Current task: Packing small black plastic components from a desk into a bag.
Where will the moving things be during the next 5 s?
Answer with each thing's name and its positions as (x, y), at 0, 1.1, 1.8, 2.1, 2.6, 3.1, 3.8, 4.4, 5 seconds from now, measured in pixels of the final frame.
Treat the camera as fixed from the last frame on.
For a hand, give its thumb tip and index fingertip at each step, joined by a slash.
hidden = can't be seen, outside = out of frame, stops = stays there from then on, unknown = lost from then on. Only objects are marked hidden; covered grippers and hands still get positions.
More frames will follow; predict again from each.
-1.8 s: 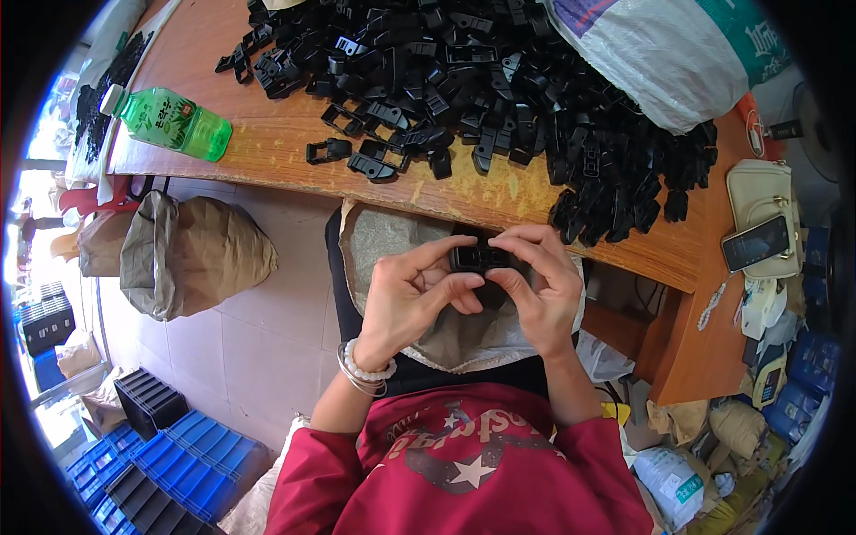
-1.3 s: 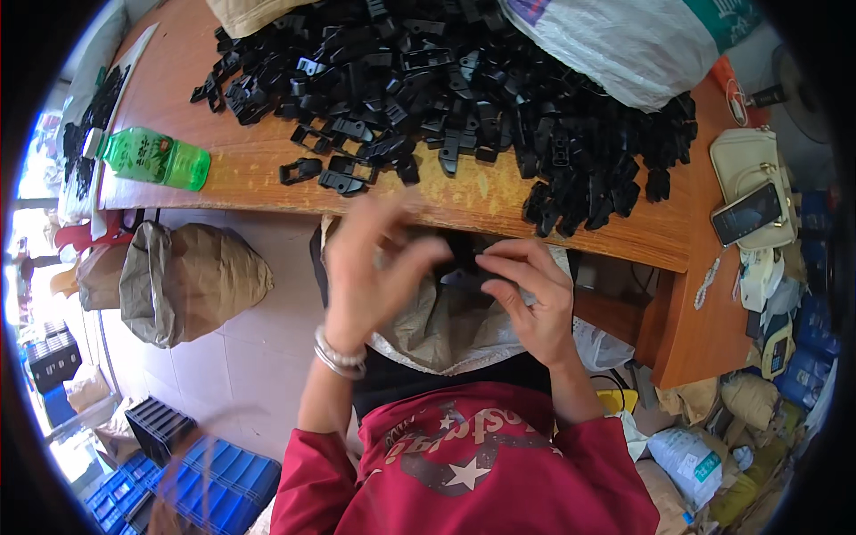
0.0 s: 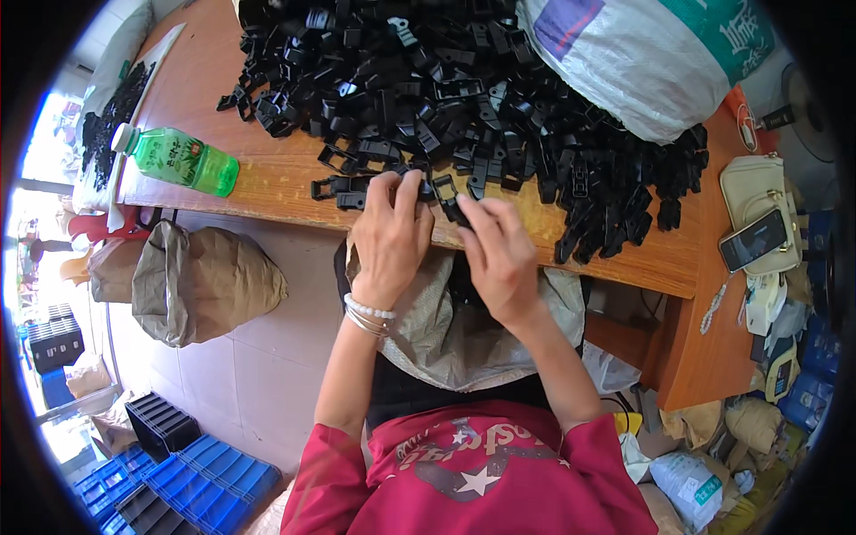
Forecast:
black plastic buckle frame: hidden (421, 204) (430, 248) (429, 250) (437, 253) (457, 267) (468, 291) hidden hidden
black plastic buckle insert: (456, 211) (485, 208) (479, 228) (481, 234) (490, 231) (525, 222) (497, 285) hidden hidden
black plastic buckle frame: hidden (442, 193) (448, 235) (452, 242) (462, 238) (495, 209) (495, 209) (499, 203) (478, 247)
left hand: (421, 205)/(415, 170) (421, 222)/(409, 193) (443, 254)/(441, 234) (440, 254)/(437, 260) (454, 263)/(436, 240) (459, 282)/(453, 252) (476, 308)/(479, 267) (490, 225)/(488, 218) (496, 253)/(480, 222)
right hand: (468, 228)/(463, 198) (471, 214)/(483, 190) (461, 228)/(466, 205) (463, 237)/(467, 212) (501, 238)/(498, 201) (517, 233)/(526, 185) (488, 311)/(487, 275) (578, 233)/(584, 214) (586, 227)/(602, 207)

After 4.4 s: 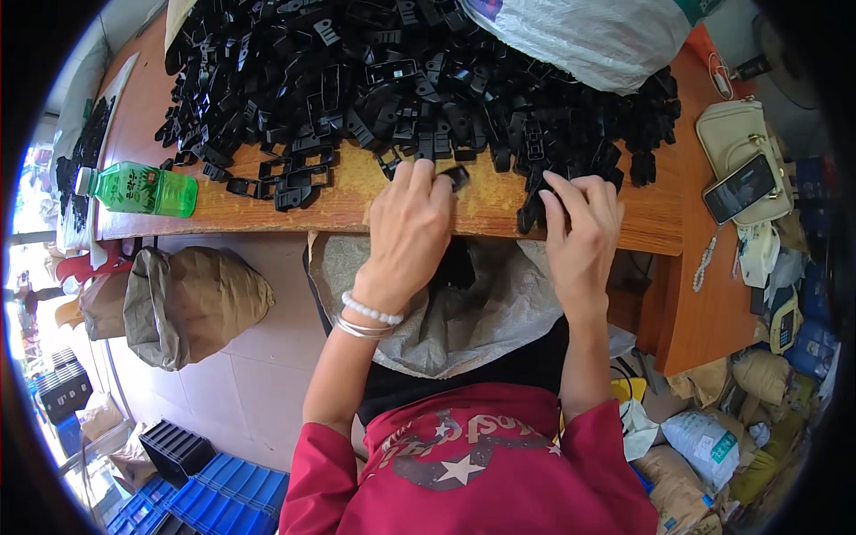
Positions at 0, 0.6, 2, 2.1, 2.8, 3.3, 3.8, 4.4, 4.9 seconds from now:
black plastic buckle frame: (452, 178) (435, 226) (464, 300) (463, 294) hidden hidden hidden hidden hidden
black plastic buckle insert: hidden (562, 195) (484, 295) (482, 291) hidden hidden hidden hidden hidden
black plastic buckle frame: (391, 163) (391, 163) (391, 163) (391, 163) (391, 163) (395, 184) (441, 256) hidden hidden
black plastic buckle insert: (530, 214) (530, 214) (530, 214) (530, 214) (530, 214) (488, 213) (473, 257) hidden hidden
left hand: (448, 202)/(444, 194) (457, 230)/(436, 200) (477, 321)/(477, 289) (476, 318)/(476, 286) (407, 214)/(409, 184) (391, 207)/(385, 197) (442, 275)/(443, 233) (371, 238)/(356, 207) (300, 216)/(295, 196)
right hand: (544, 198)/(548, 177) (552, 191)/(566, 167) (491, 312)/(491, 297) (490, 310)/(491, 293) (499, 283)/(496, 264) (503, 219)/(502, 199) (464, 269)/(469, 240) (460, 287)/(463, 257) (562, 221)/(561, 198)

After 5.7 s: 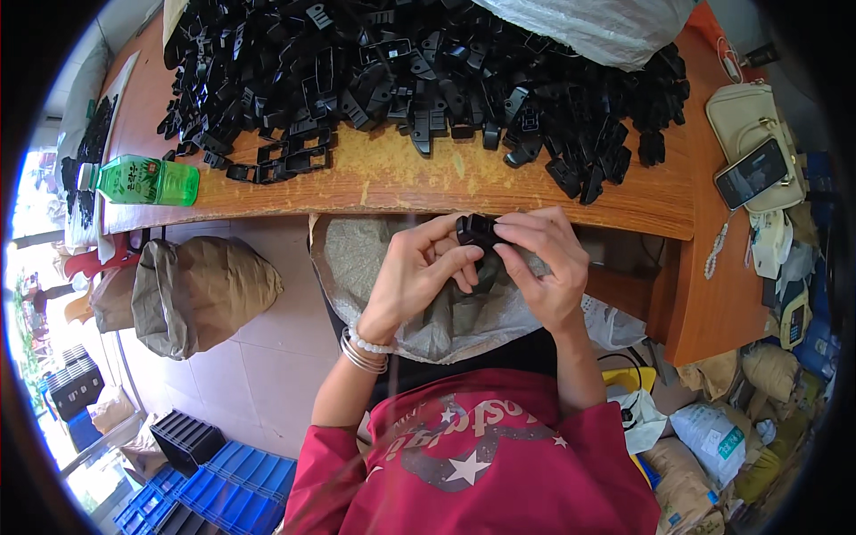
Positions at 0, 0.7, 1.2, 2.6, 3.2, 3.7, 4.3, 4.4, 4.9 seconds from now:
black plastic buckle insert: (490, 231) (508, 240) hidden hidden hidden hidden hidden hidden hidden
black plastic buckle frame: (461, 130) (461, 130) (461, 133) (470, 222) hidden hidden hidden hidden hidden
black plastic buckle insert: (563, 178) (563, 178) (558, 176) (496, 221) hidden hidden hidden hidden hidden
black plastic buckle frame: hidden hidden hidden (424, 132) (424, 132) (399, 159) (399, 212) (416, 226) (429, 234)
black plastic buckle insert: hidden hidden hidden (467, 135) (467, 135) (454, 153) (458, 192) (442, 221) (455, 231)
left hand: (475, 251)/(479, 223) (486, 253)/(482, 211) (476, 170)/(462, 155) (474, 244)/(474, 211) (449, 177)/(429, 143) (384, 173)/(388, 152) (408, 230)/(400, 189) (427, 245)/(420, 210) (439, 251)/(437, 216)
right hand: (502, 244)/(504, 227) (497, 253)/(505, 224) (558, 190)/(569, 177) (498, 236)/(498, 220) (484, 200)/(484, 182) (472, 169)/(460, 147) (461, 212)/(470, 190) (454, 231)/(461, 213) (457, 248)/(454, 233)

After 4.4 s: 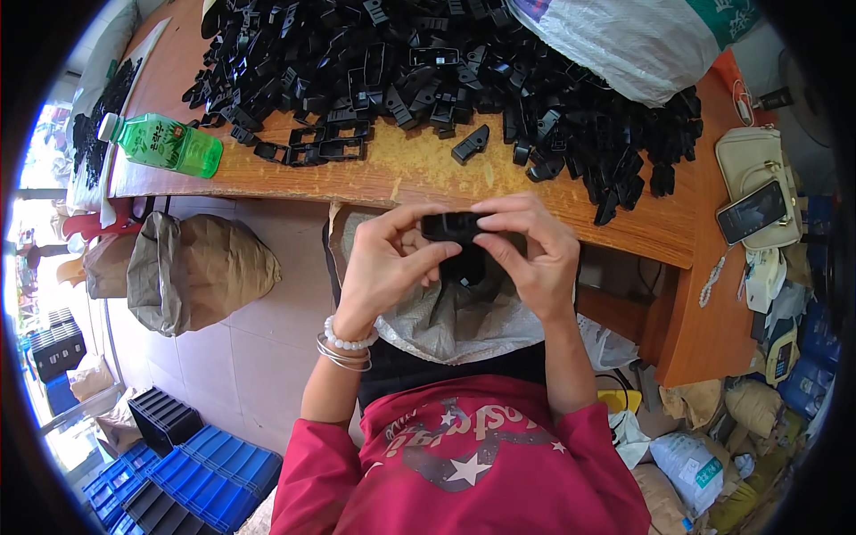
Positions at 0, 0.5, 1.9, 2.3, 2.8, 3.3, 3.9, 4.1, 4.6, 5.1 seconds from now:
black plastic buckle frame: (469, 144) (469, 144) (497, 177) (486, 202) (490, 219) (472, 225) hidden hidden hidden hidden
black plastic buckle insert: (544, 169) (544, 169) (555, 184) (536, 196) (513, 221) (496, 227) hidden hidden hidden hidden
left hand: (449, 247)/(445, 213) (461, 253)/(461, 220) (496, 193)/(493, 167) (490, 226)/(484, 189) (487, 236)/(495, 205) (484, 229)/(476, 172) (506, 152)/(467, 101) (498, 169)/(473, 115) (478, 166)/(484, 134) (454, 152)/(444, 118)
right hand: (478, 236)/(487, 219) (479, 252)/(480, 238) (550, 198)/(565, 179) (540, 214)/(539, 192) (519, 227)/(522, 213) (498, 243)/(502, 221) (533, 147)/(547, 124) (511, 163)/(526, 137) (559, 194)/(568, 161) (554, 179)/(569, 157)

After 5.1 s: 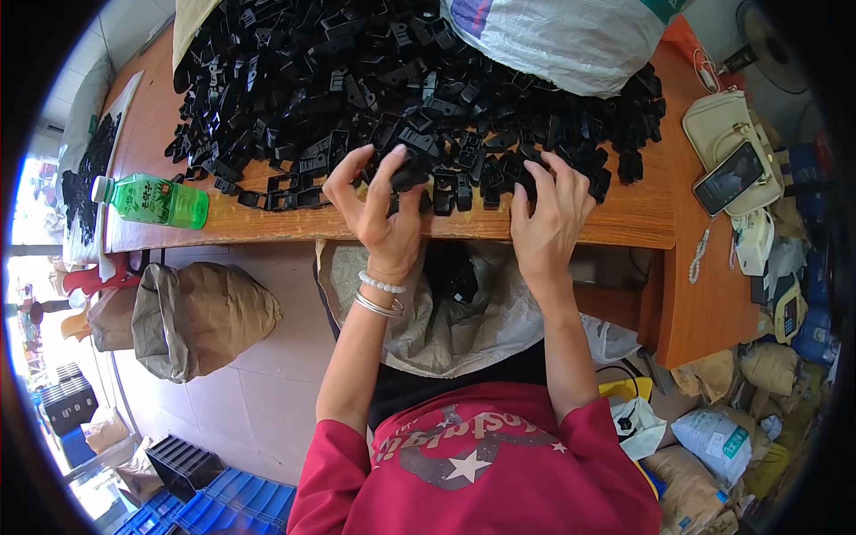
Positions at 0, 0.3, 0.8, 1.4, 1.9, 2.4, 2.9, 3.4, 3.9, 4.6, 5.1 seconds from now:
black plastic buckle frame: (408, 171) (397, 168) (377, 228) (443, 285) hidden hidden hidden hidden hidden hidden hidden
black plastic buckle insert: (527, 185) (510, 197) (511, 224) (462, 283) hidden hidden hidden hidden hidden hidden hidden
black plastic buckle frame: hidden hidden hidden (364, 208) (364, 208) (385, 221) (448, 256) (450, 260) hidden hidden hidden
black plastic buckle insert: hidden hidden (520, 189) (520, 189) (520, 189) (504, 186) (471, 251) (475, 249) hidden hidden hidden
black plastic buckle frame: hidden hidden (444, 196) (444, 196) (444, 196) (444, 196) (444, 196) (444, 196) (442, 196) (441, 253) hidden
black plastic buckle insert: hidden hidden hidden hidden hidden hidden (483, 196) (483, 196) (483, 196) (458, 249) hidden
left hand: (420, 177)/(404, 148) (402, 169)/(388, 150) (391, 232)/(393, 204) (456, 299)/(457, 268) (429, 279)/(419, 238) (386, 240)/(381, 224) (453, 279)/(447, 248) (457, 275)/(460, 236) (459, 226)/(443, 210) (450, 270)/(445, 239) (452, 269)/(452, 233)
right hand: (522, 187)/(533, 163) (506, 208)/(521, 188) (503, 239)/(516, 217) (470, 296)/(463, 279) (474, 290)/(472, 268) (498, 182)/(500, 158) (480, 260)/(477, 238) (474, 269)/(471, 240) (493, 242)/(488, 219) (478, 258)/(472, 240) (469, 266)/(465, 239)

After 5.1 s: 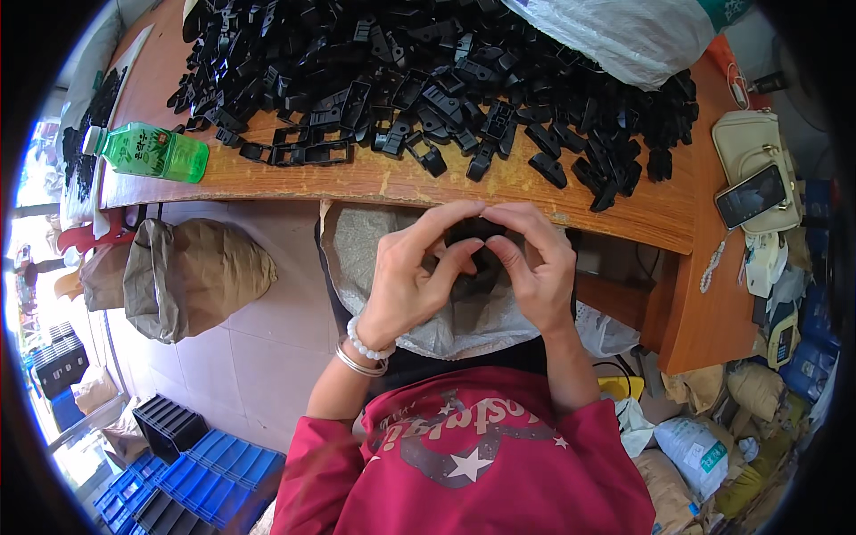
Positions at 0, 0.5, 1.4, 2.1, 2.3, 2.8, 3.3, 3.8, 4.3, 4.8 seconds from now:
black plastic buckle frame: (427, 154) (435, 177) (457, 220) (464, 198) (459, 196) (465, 217) (466, 213) (463, 223) hidden hidden
black plastic buckle insert: (481, 160) (476, 177) (501, 200) (492, 180) (479, 196) (484, 220) (490, 212) (485, 220) hidden hidden
black plastic buckle frame: hidden hidden (394, 139) (394, 139) (394, 139) (394, 139) (394, 139) (394, 139) (402, 134) (448, 207)
left hand: (468, 246)/(472, 206) (418, 190)/(431, 162) (468, 238)/(468, 202) (472, 215)/(472, 186) (473, 220)/(477, 190) (471, 233)/(480, 210) (467, 231)/(478, 205) (476, 239)/(482, 198) (398, 152)/(388, 140) (436, 216)/(437, 177)
right hand: (486, 244)/(485, 214) (493, 184)/(488, 158) (513, 201)/(512, 181) (512, 198)/(512, 174) (499, 211)/(500, 186) (501, 222)/(499, 201) (500, 229)/(499, 202) (488, 236)/(490, 191) (545, 179)/(553, 162) (532, 175)/(537, 150)

